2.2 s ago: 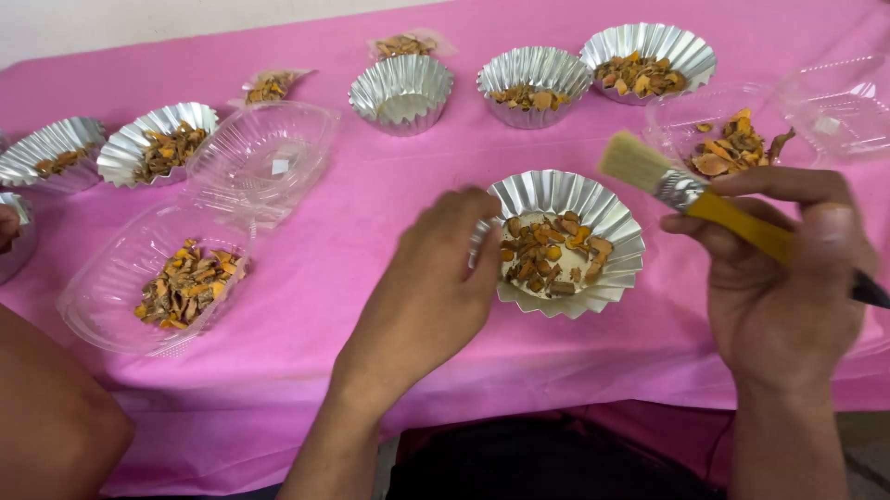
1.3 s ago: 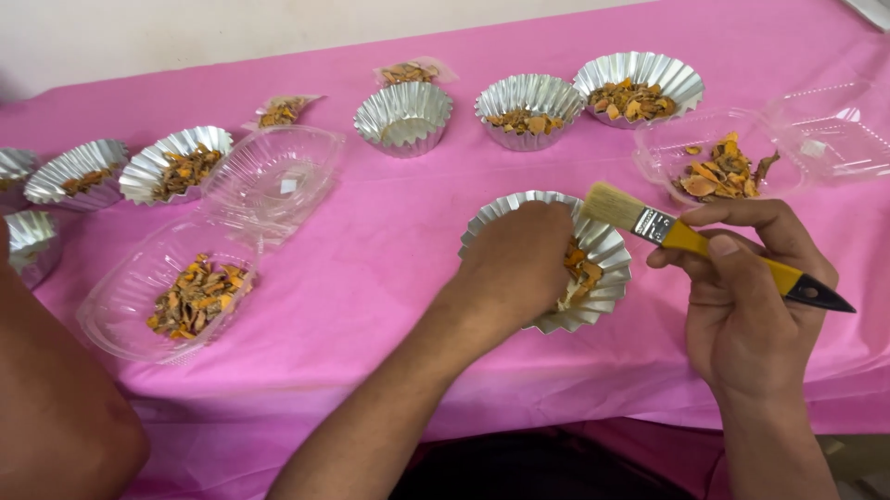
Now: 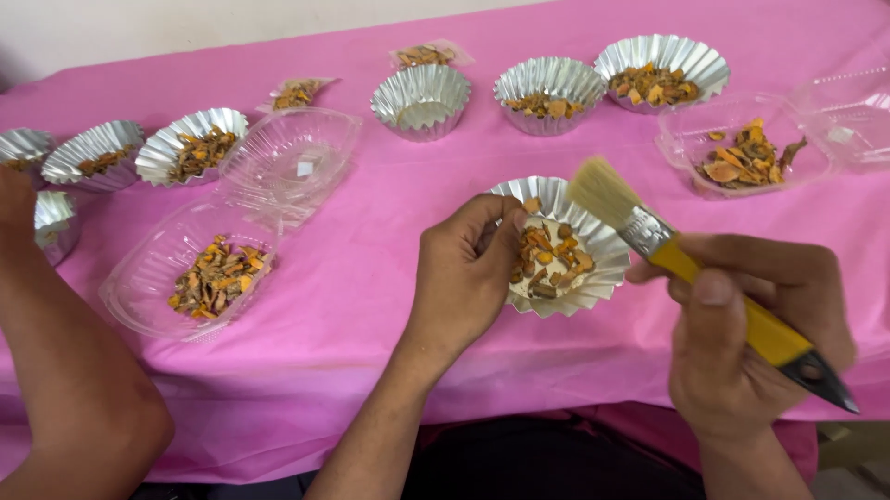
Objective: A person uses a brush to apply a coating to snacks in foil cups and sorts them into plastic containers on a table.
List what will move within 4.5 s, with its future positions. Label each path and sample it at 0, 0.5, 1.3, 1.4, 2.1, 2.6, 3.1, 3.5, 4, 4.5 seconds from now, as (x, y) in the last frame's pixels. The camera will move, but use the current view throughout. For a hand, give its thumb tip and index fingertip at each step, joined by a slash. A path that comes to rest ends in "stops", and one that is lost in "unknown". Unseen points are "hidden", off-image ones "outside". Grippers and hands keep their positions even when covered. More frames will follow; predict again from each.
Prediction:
yellow-handled paintbrush: (688, 271) (629, 316) (660, 296) (645, 266) (660, 274) (680, 256) (677, 261) (678, 263) (679, 262) (638, 271)
small dried orange slice: (531, 206) (528, 209) (530, 229) hidden hidden hidden hidden hidden hidden hidden
small dried orange slice: hidden hidden hidden hidden hidden hidden hidden hidden (523, 223) (511, 207)
left hand: (520, 213)/(531, 233) (514, 215)/(528, 234) (526, 231)/(523, 258) (524, 234)/(526, 255) (517, 225)/(526, 221) (496, 269)/(510, 274) (496, 255)/(508, 265) (508, 263)/(516, 274) (520, 224)/(527, 225) (508, 215)/(519, 207)
right hand: (696, 273)/(691, 250) (630, 298)/(611, 282) (677, 284)/(662, 263) (654, 259)/(637, 253) (661, 259)/(653, 240) (684, 247)/(672, 237) (681, 250)/(665, 240) (680, 252)/(666, 238) (681, 252)/(667, 239) (642, 268)/(636, 242)

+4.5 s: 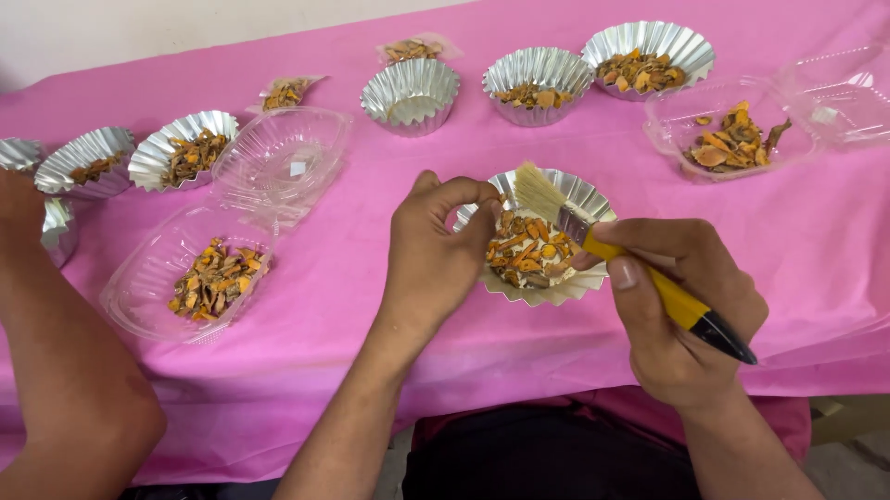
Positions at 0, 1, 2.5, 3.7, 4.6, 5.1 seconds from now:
yellow-handled paintbrush: (623, 257) (658, 266) (680, 194) (585, 170) (674, 239) (624, 239)
small dried orange slice: (501, 200) (522, 205) (532, 202) (550, 222) (530, 195) (516, 194)
left hand: (498, 208)/(509, 199) (515, 206)/(523, 217) (525, 215)/(534, 210) (544, 220)/(550, 235) (518, 197)/(527, 220) (509, 193)/(523, 214)
right hand: (626, 255)/(621, 229) (666, 264)/(655, 241) (672, 199)/(657, 185) (564, 203)/(554, 212) (748, 232)/(676, 211) (671, 234)/(620, 216)

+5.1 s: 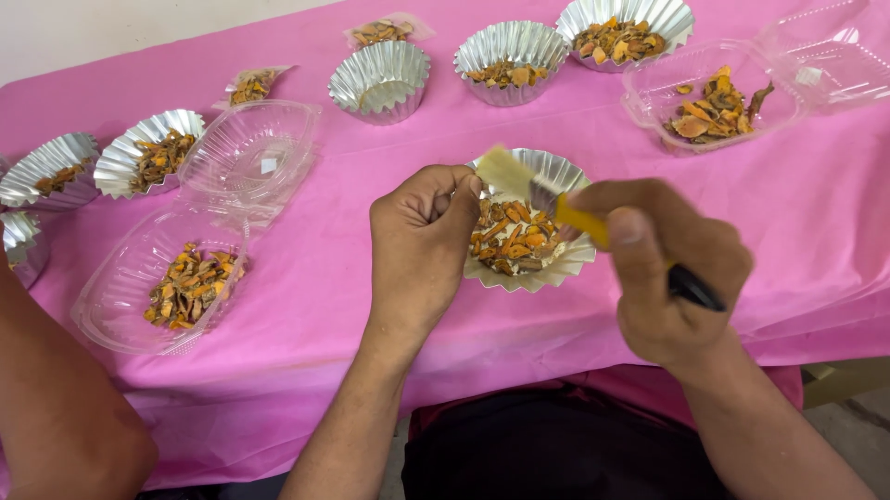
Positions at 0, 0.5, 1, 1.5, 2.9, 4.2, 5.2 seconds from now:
yellow-handled paintbrush: (591, 225) (595, 233) (638, 242) (582, 272) (620, 186) (680, 208) (590, 262)
small dried orange slice: (481, 182) (491, 187) (492, 180) (492, 176) (518, 205) hidden hidden
left hand: (475, 181)/(490, 203) (482, 193)/(483, 226) (484, 185)/(483, 223) (483, 185)/(503, 207) (507, 209)/(513, 240) (517, 267)/(526, 270) (489, 194)/(508, 212)
right hand: (637, 218)/(588, 200) (643, 236)/(600, 204) (681, 230)/(632, 221) (625, 259)/(579, 250) (581, 206)/(557, 182) (708, 204)/(677, 172) (638, 265)/(585, 239)

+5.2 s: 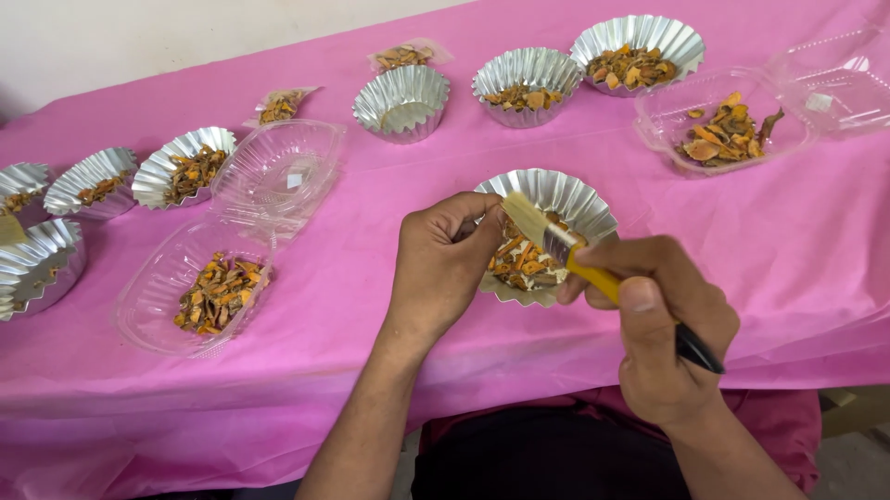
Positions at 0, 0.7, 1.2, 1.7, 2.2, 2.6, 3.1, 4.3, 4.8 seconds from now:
yellow-handled paintbrush: (598, 276) (585, 296) (605, 285) (628, 273) (588, 294) (630, 268) (563, 186) (605, 252) (598, 286)
small dried orange slice: (503, 207) (496, 212) (502, 221) (507, 219) (502, 214) (507, 215) (512, 229) (490, 220) (493, 212)
left hand: (502, 210)/(521, 228) (492, 217)/(511, 225) (498, 218)/(511, 235) (499, 218)/(511, 233) (495, 218)/(511, 230) (499, 217)/(510, 234) (499, 225)/(511, 249) (481, 218)/(482, 244) (483, 214)/(482, 245)
right hand: (643, 279)/(594, 254) (615, 292)/(579, 276) (637, 287)/(609, 261) (654, 274)/(616, 254) (609, 281)/(573, 276) (648, 259)/(610, 256) (530, 233)/(515, 216) (604, 243)/(593, 237) (609, 305)/(593, 289)

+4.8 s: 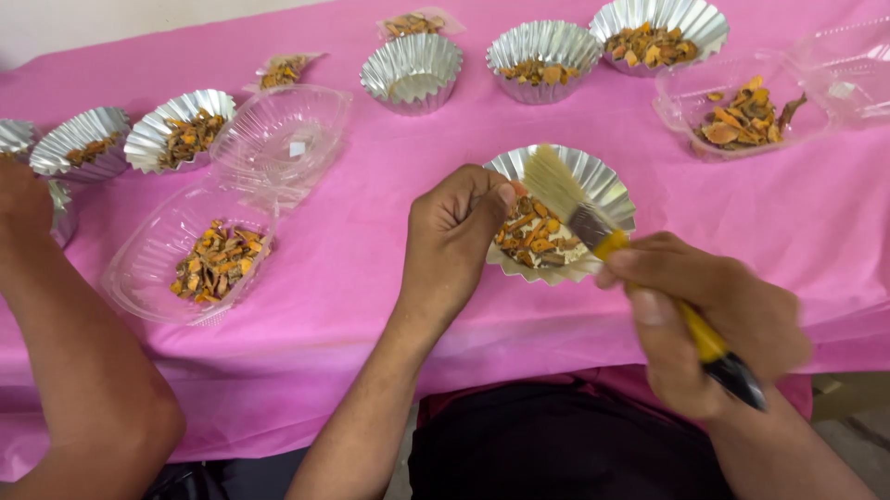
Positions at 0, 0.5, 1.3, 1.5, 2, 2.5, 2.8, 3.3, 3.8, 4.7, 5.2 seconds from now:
yellow-handled paintbrush: (629, 267) (667, 234) (858, 46) (856, 62) (786, 169) (705, 198) (644, 218) (677, 194) (669, 201) (597, 168) (601, 166)
left hand: (507, 191)/(504, 222) (509, 197)/(511, 225) (508, 223)/(509, 242) (498, 248)/(514, 256) (503, 238)/(501, 254) (495, 254)/(503, 256) (517, 249)/(509, 262) (500, 244)/(512, 260) (526, 257)/(525, 262) (543, 191)/(540, 214) (535, 191)/(556, 212)
right hand: (641, 286)/(622, 269) (674, 231)/(646, 232) (798, 52)/(812, 59) (808, 60)/(807, 70) (769, 180)/(759, 171) (694, 205)/(673, 196) (616, 266)/(617, 241) (650, 224)/(645, 214) (647, 229)/(639, 218) (548, 216)/(554, 190) (558, 216)/(562, 182)

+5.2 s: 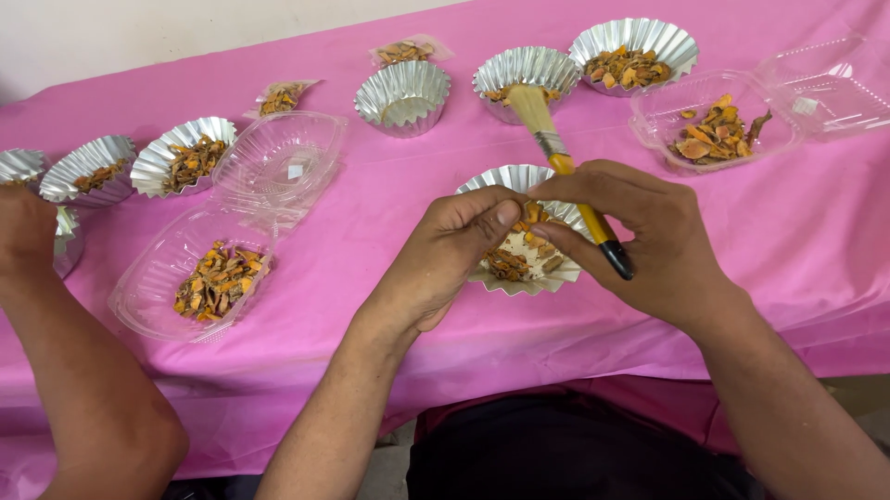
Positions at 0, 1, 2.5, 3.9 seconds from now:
yellow-handled paintbrush: (572, 181) (653, 240) (625, 256) (599, 269)
small dried orange slice: (528, 208) (521, 200) (493, 199) (487, 215)
left hand: (514, 205)/(535, 224) (516, 204)/(538, 202) (490, 202)/(507, 215) (480, 215)/(499, 223)
right hand: (535, 228)/(537, 196) (663, 248)/(653, 222) (629, 261)/(614, 235) (605, 275)/(593, 255)

